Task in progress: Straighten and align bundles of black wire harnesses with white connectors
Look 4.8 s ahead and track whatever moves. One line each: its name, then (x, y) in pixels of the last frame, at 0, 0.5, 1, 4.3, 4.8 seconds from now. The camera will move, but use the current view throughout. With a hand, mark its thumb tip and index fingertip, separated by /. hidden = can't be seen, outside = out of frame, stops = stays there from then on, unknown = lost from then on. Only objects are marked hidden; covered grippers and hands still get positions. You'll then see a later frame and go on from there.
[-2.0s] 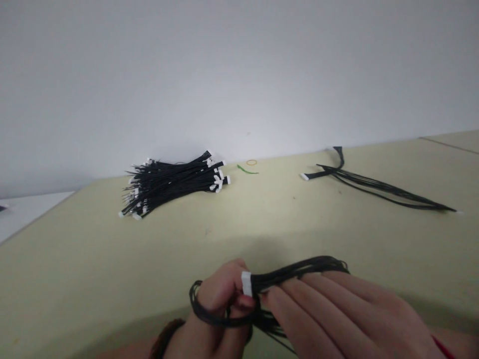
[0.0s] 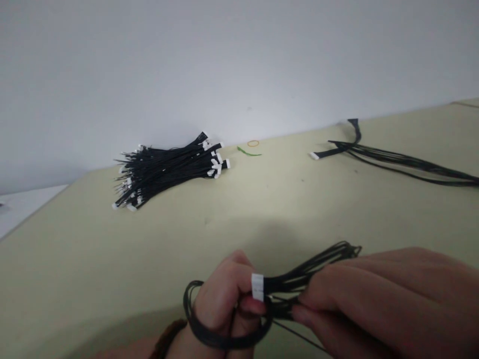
black wire harness with white connectors: (281, 287) (269, 301) (278, 275) (345, 135) (345, 135)
black wire harness with white connectors: hidden hidden hidden (127, 125) outside
left hand: (265, 304)/(271, 306) (266, 316)/(272, 305) (266, 284)/(272, 298) (136, 113)/(133, 109) outside
right hand: (314, 301)/(309, 322) (304, 316)/(336, 357) (300, 300)/(298, 273) unknown

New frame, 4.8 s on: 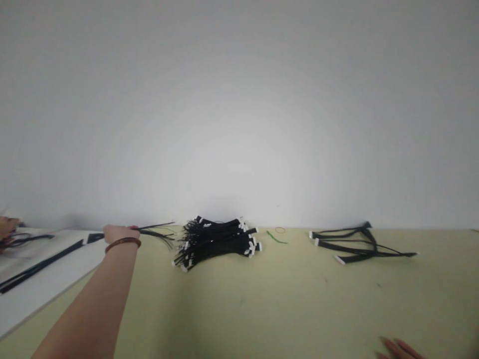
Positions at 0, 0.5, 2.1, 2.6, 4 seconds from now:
black wire harness with white connectors: (131, 232) (232, 227) (379, 253) (295, 220) (343, 284)
left hand: (154, 200)/(151, 196) (229, 179)/(233, 192) (278, 205)/(271, 206) (258, 201)/(251, 208) (315, 218)/(306, 222)

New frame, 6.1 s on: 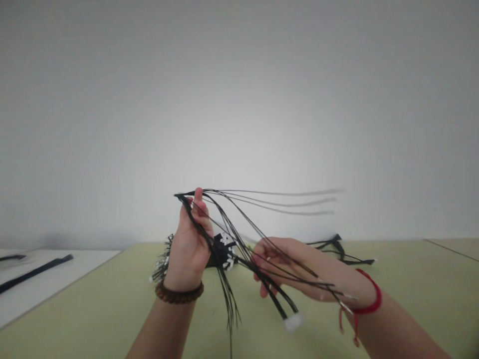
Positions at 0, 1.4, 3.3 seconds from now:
black wire harness with white connectors: (236, 239) (226, 233) (256, 243)
right hand: (254, 269)/(257, 269) (259, 261)/(249, 275) (302, 283)/(295, 264)

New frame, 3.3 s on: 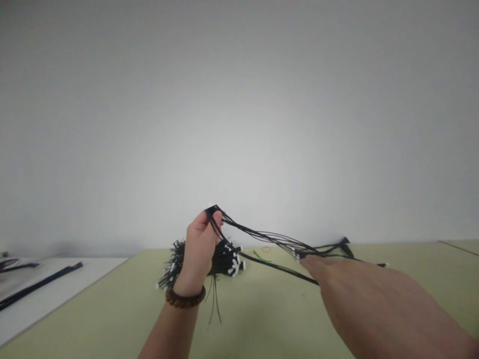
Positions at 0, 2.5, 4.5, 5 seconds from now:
black wire harness with white connectors: (258, 247) (230, 308) outside outside
left hand: (222, 211)/(222, 217) (232, 224)/(230, 232) outside outside
right hand: (306, 288)/(298, 269) outside (282, 314)/(281, 321) (277, 333)/(280, 342)

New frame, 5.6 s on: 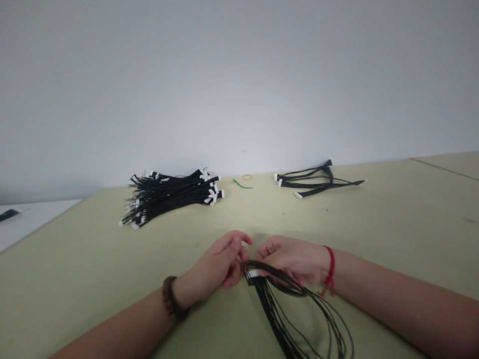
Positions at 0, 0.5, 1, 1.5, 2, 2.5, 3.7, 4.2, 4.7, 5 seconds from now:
black wire harness with white connectors: (281, 304) (276, 310) (270, 303) (270, 298) (267, 284) (269, 282) (259, 306) (270, 284) (270, 289) (268, 290)
left hand: (243, 236)/(252, 247) (261, 262)/(255, 254) (262, 257)/(257, 265) (257, 254)/(256, 265) (252, 245)/(255, 256) (254, 250)/(253, 258) (223, 210)/(225, 248) (236, 229)/(234, 231) (228, 216)/(237, 222) (224, 212)/(233, 222)
right hand: (250, 269)/(263, 281) (247, 267)/(258, 282) (246, 260)/(251, 259) (252, 286)/(252, 261) (248, 260)/(247, 242) (251, 235)/(248, 238) (233, 271)/(246, 295) unknown

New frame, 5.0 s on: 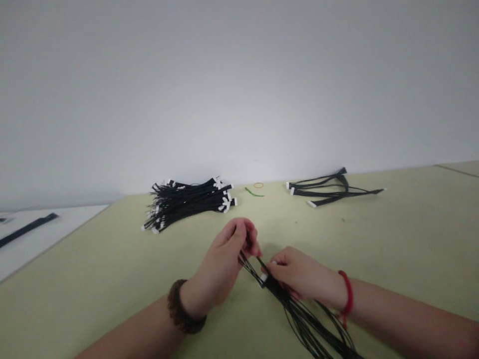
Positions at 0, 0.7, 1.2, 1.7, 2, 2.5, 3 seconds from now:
black wire harness with white connectors: (286, 297) (296, 321) (286, 317) (285, 318) (287, 301) (293, 300) (286, 287)
left hand: (242, 220)/(251, 229) (280, 307)/(289, 306) (268, 298)/(270, 316) (268, 290)/(270, 309) (260, 271)/(258, 289) (263, 276)/(259, 285) (259, 268)/(255, 280)
right hand: (259, 265)/(271, 284) (256, 286)/(271, 305) (259, 270)/(276, 293) (255, 270)/(272, 299) (283, 307)/(274, 257) (326, 260)/(304, 260) (331, 275)/(293, 266)

